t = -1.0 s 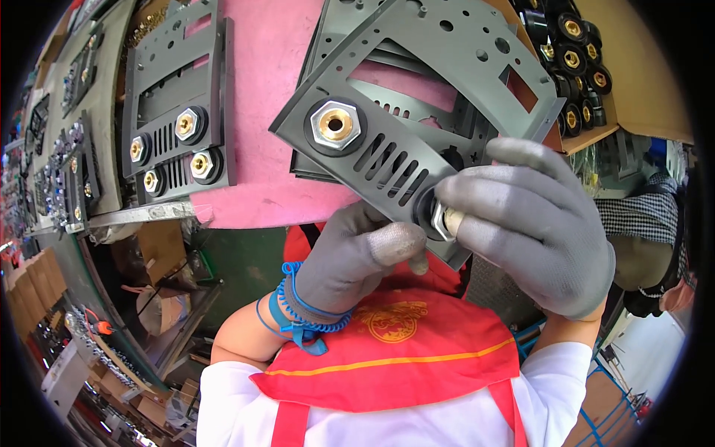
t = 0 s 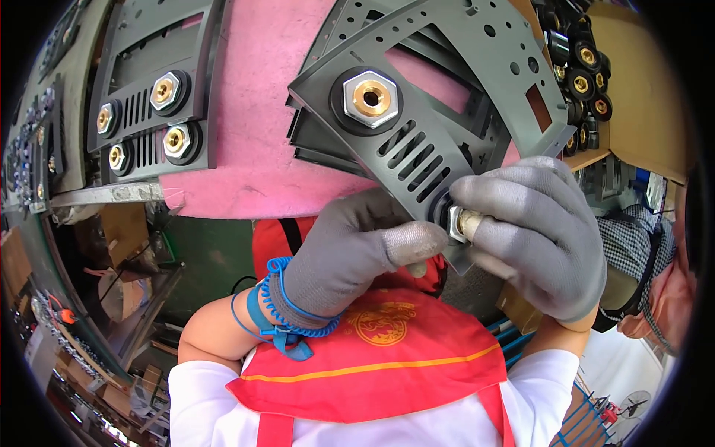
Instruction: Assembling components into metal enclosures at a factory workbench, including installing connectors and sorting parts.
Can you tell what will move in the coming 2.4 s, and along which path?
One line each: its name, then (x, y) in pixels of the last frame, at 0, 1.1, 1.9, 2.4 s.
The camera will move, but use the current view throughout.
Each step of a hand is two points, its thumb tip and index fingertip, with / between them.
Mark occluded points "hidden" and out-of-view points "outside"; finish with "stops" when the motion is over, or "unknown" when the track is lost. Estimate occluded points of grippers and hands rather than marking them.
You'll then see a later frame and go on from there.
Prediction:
gray metal enclosure panel with vent slots and connectors: (436, 121) (440, 114) (441, 108) (444, 94)
silver hex nut: (460, 223) (467, 218) (460, 207) hidden
left hand: (434, 234)/(441, 230) (433, 223)/(443, 216) (430, 217)/(439, 213) (442, 226)/(451, 203)
right hand: (471, 253)/(478, 228) (466, 256)/(499, 214) (514, 290)/(515, 223) (467, 246)/(459, 211)

